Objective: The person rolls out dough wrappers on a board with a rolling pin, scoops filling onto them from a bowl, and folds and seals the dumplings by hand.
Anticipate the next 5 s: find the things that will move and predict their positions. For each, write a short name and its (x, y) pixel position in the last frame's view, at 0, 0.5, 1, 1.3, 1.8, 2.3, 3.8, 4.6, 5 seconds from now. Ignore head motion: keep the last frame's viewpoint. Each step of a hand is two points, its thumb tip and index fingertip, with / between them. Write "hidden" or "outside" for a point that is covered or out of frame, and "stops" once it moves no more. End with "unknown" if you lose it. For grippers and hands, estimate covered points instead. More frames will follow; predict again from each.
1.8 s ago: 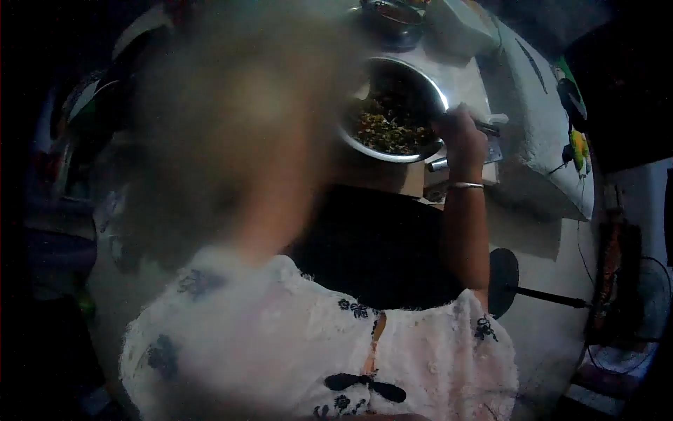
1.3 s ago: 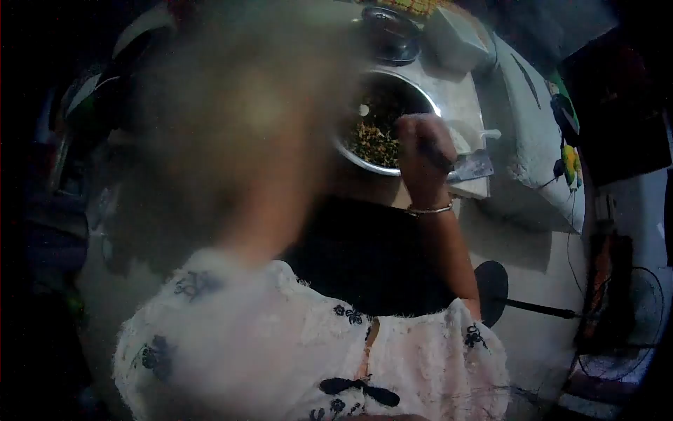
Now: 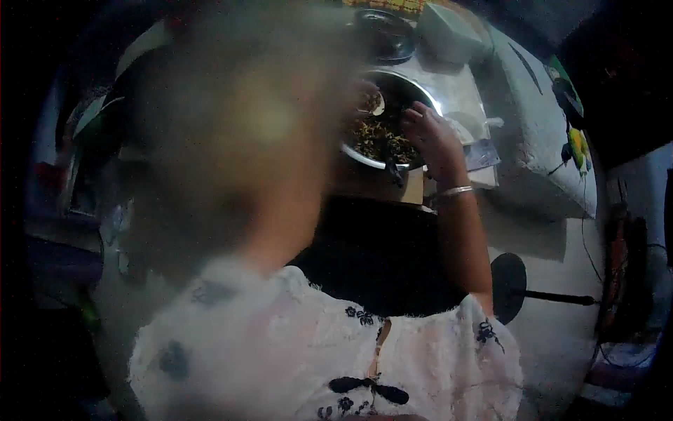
dumpling wrapper with filling: (370, 102) (400, 123) (399, 122) (403, 120) (401, 121) stops
left hand: (356, 99)/(371, 88) (381, 116)/(398, 105) (394, 134)/(394, 110) (397, 130)/(395, 113) (394, 134)/(397, 123) (386, 115)/(384, 108) (391, 123)/(390, 116) (390, 131)/(391, 121) (385, 126)/(381, 119)
right hand: (418, 123)/(412, 109) (430, 112)/(394, 100) (431, 114)/(397, 105) (419, 116)/(399, 107) (415, 117)/(402, 111) (416, 118)/(405, 113) (400, 128)/(397, 115) stops

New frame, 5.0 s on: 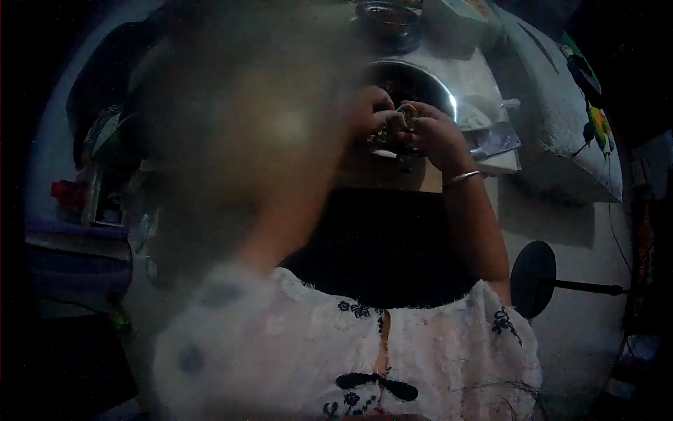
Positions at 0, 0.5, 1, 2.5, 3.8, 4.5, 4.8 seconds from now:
right hand: (411, 118)/(402, 105) (410, 120)/(415, 98) (418, 117)/(423, 105) (420, 115)/(421, 111) (413, 118)/(412, 112) stops

